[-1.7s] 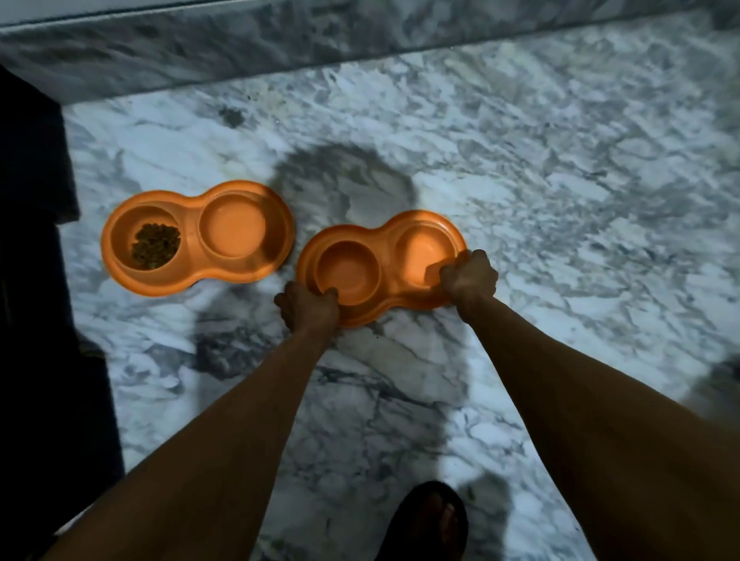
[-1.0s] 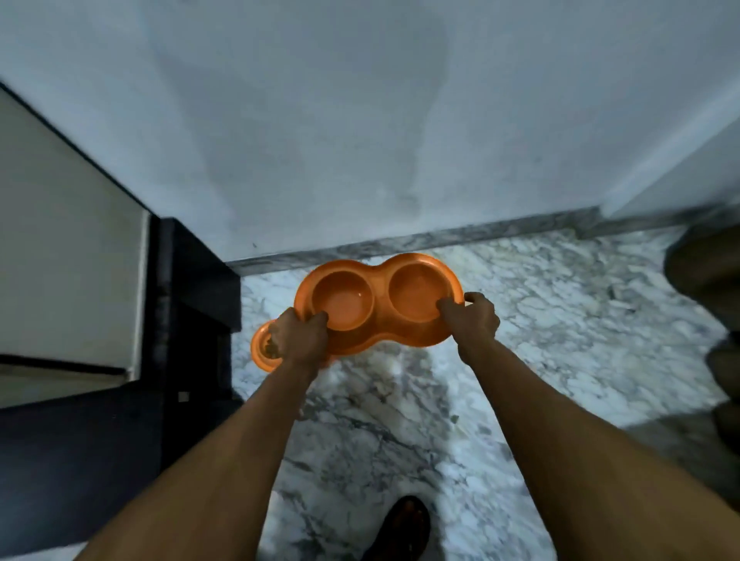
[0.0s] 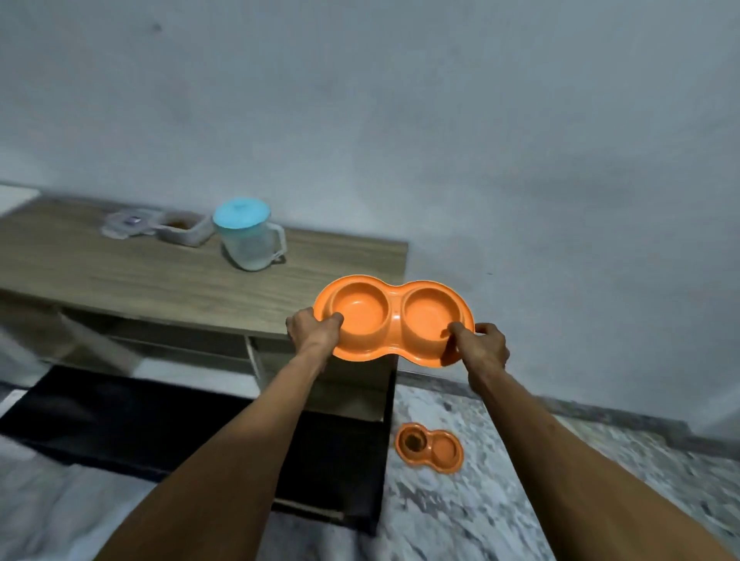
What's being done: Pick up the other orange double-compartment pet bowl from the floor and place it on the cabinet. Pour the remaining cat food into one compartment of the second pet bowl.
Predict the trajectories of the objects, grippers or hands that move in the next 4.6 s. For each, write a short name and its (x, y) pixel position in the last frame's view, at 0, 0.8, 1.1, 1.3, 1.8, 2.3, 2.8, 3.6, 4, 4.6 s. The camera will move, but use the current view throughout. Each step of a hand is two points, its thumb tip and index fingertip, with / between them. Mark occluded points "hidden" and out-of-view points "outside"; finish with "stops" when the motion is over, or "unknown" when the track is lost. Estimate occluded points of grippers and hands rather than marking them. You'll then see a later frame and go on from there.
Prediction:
orange double pet bowl: (394, 320) (147, 300) (110, 280) (108, 276) (116, 260) stops
clear plastic food container: (185, 229) (185, 229) (185, 229) (185, 229) (185, 229) (185, 229) (185, 233) (138, 220) (118, 227) (101, 234)
brown cat kibble: (179, 224) (179, 224) (179, 224) (179, 224) (179, 224) (179, 224) (179, 224) (128, 225) (105, 232) (72, 252)
left hand: (339, 312)/(331, 318) (78, 303)/(73, 312) (46, 278)/(24, 282) (43, 274)/(42, 281) (62, 252)/(63, 255) (66, 250)/(66, 259) (76, 281)/(72, 252) stops
right hand: (453, 323)/(474, 326) (197, 290)/(226, 293) (160, 271)/(192, 276) (153, 267)/(181, 271) (147, 255)/(172, 264) (149, 256)/(175, 269) (151, 216)/(171, 230) (93, 207)/(98, 208) (75, 228)/(73, 221) (62, 244)/(55, 232)

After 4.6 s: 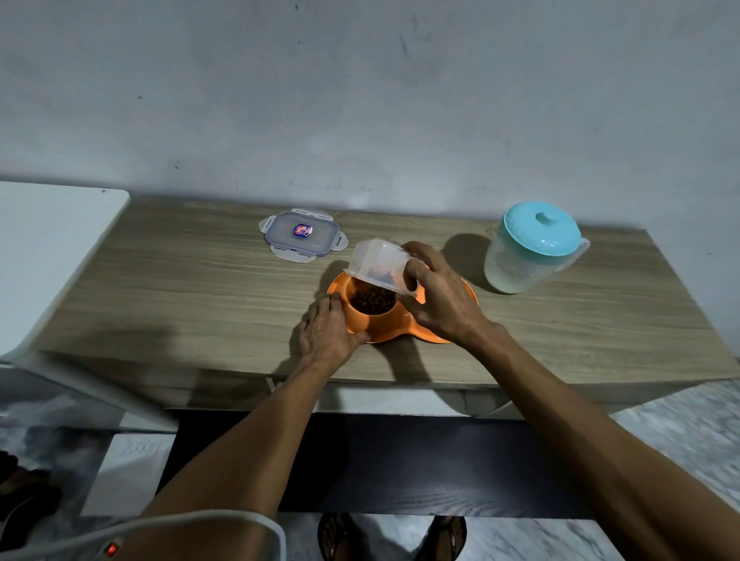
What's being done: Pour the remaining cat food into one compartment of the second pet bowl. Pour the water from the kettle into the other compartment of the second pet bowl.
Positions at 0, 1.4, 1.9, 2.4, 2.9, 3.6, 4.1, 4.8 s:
clear plastic food container: (383, 266) (394, 225) (391, 237) stops
water pitcher with blue lid: (533, 246) (533, 246) (533, 246) (533, 246) (533, 246) (525, 252) (519, 264) (515, 261)
left hand: (370, 334)/(337, 290) (372, 330)/(334, 285) (368, 335)/(330, 290) (392, 324)/(352, 272) (442, 323)/(407, 275) (445, 329)/(411, 281) (445, 324)/(411, 280) (438, 323)/(411, 280)
right hand: (400, 298)/(412, 288) (422, 227)/(428, 229) (423, 244)/(424, 248) (485, 198)/(475, 204) (596, 221)/(582, 225) (569, 238)/(573, 245) (564, 230)/(566, 242) (554, 223)/(563, 240)

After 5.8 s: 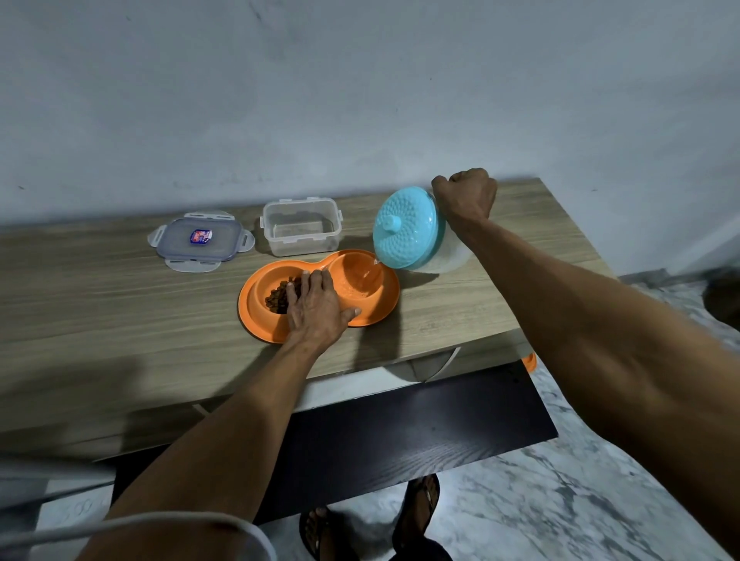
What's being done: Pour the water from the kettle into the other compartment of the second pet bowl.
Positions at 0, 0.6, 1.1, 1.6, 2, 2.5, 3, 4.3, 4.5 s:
water pitcher with blue lid: (420, 230) (419, 233) (419, 232) (419, 231) (418, 232) (421, 218) (426, 209) (415, 217) (415, 217)
brown cat kibble: (277, 297) (277, 297) (277, 297) (277, 297) (277, 297) (277, 297) (277, 297) (291, 296) (292, 297)
left hand: (358, 306)/(323, 266) (359, 306)/(324, 267) (359, 306)/(325, 267) (360, 307)/(325, 267) (361, 307)/(326, 269) (358, 305)/(324, 265) (361, 305)/(326, 265) (268, 297)/(245, 314) (271, 298)/(252, 315)
right hand: (446, 186)/(457, 199) (444, 189)/(454, 203) (444, 186)/(454, 201) (443, 187)/(451, 201) (448, 193)/(456, 205) (453, 190)/(457, 197) (452, 191)/(457, 198) (372, 280)/(391, 284) (375, 280)/(393, 285)

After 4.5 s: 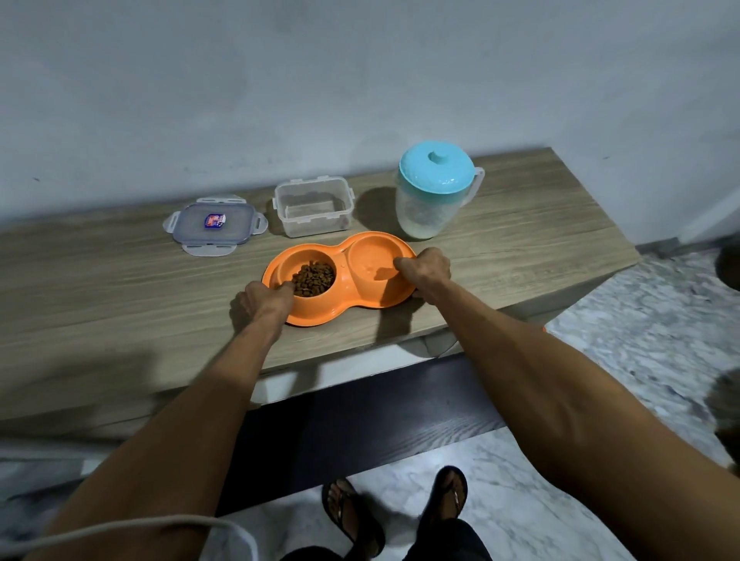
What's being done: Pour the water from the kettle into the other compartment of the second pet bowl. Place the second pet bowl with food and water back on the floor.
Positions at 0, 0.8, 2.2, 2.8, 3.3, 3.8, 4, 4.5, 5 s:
orange double pet bowl: (342, 276) (499, 296) outside (663, 280) (594, 324) (581, 331) (579, 332) (591, 341) (591, 341)
brown cat kibble: (312, 279) (493, 301) outside (695, 271) (614, 319) (600, 326) (599, 326) (633, 322) (633, 322)
left hand: (290, 281)/(272, 299) (451, 292)/(423, 302) outside/(733, 257) (641, 281)/(632, 291) (577, 326)/(574, 333) (565, 334)/(563, 338) (564, 335)/(559, 340) (586, 330)/(570, 335) (671, 252)/(652, 269)
right hand: (392, 261)/(409, 265) (581, 293)/(584, 302) outside (700, 276)/(703, 276) (618, 320)/(620, 319) (602, 328)/(605, 327) (601, 330)/(604, 330) (622, 323)/(622, 328) (690, 256)/(681, 263)

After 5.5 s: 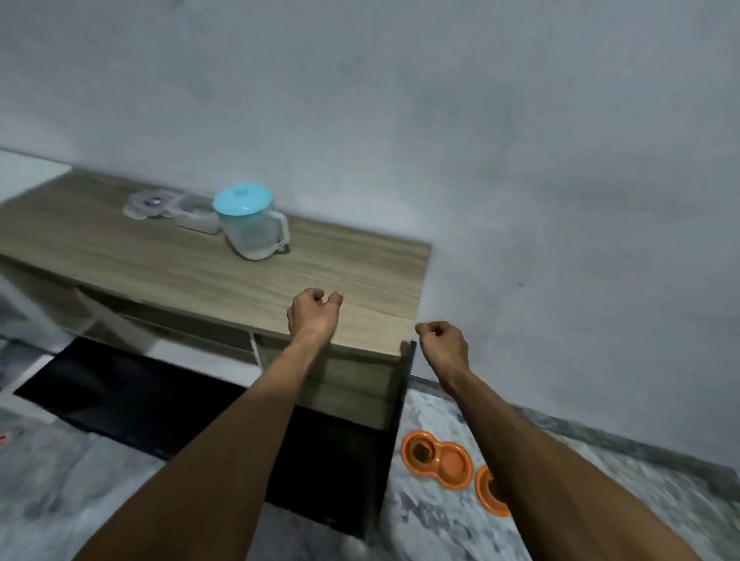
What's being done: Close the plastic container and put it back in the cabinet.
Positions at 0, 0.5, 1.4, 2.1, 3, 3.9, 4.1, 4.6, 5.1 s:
clear plastic food container: (198, 214) (198, 214) (198, 214) (195, 218) (189, 216) (185, 216) (186, 216) (185, 219) (180, 218)
clear container lid with label: (151, 204) (151, 204) (151, 204) (144, 213) (134, 186) (197, 208) stops
left hand: (336, 288)/(321, 291) (127, 261)/(130, 270) (49, 186)/(47, 203) (104, 192)/(69, 190) (72, 167)/(75, 162) (129, 189)/(132, 189) (136, 192)/(131, 191) (129, 186)/(126, 189) (125, 186)/(119, 180)
right hand: (416, 321)/(418, 327) (215, 263)/(222, 270) (142, 191)/(155, 198) (178, 199)/(185, 206) (172, 197)/(181, 201) (169, 196)/(184, 189) (175, 193)/(187, 186) (177, 192)/(197, 186) (133, 216)/(163, 171)

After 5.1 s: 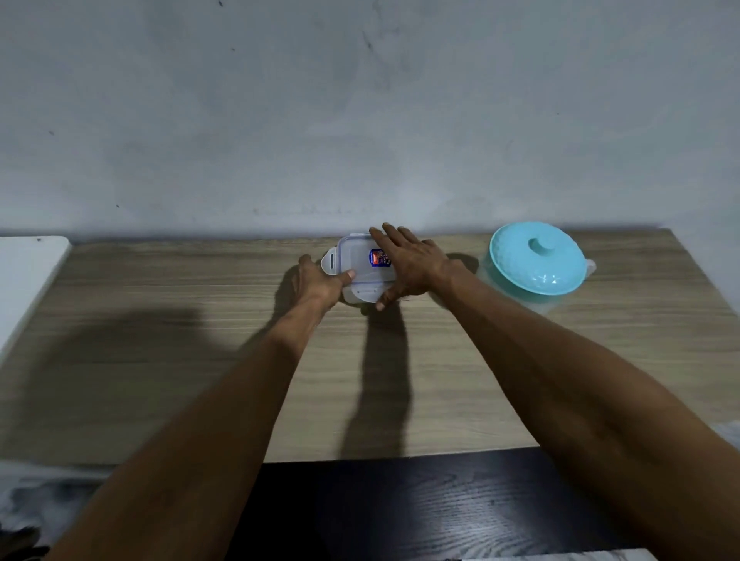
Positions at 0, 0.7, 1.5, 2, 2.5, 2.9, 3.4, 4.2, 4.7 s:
clear plastic food container: (378, 281) (374, 280) (381, 276) (377, 277) (371, 292) (367, 355) (369, 554) (328, 472) (324, 419)
clear container lid with label: (377, 259) (377, 260) (381, 259) (377, 260) (371, 275) (367, 341) (369, 557) (324, 468) (320, 411)
left hand: (353, 269)/(313, 257) (354, 268)/(326, 255) (355, 265)/(336, 257) (350, 266)/(349, 274) (338, 278)/(339, 288) (321, 352)/(319, 347) (305, 556)/outside (301, 486)/(283, 467) (295, 433)/(290, 423)
right hand: (377, 309)/(375, 226) (383, 301)/(369, 229) (392, 257)/(412, 265) (387, 256)/(411, 263) (392, 272)/(406, 279) (393, 336)/(412, 331) (407, 535)/(423, 503) (348, 458)/(358, 452) (339, 406)/(354, 391)

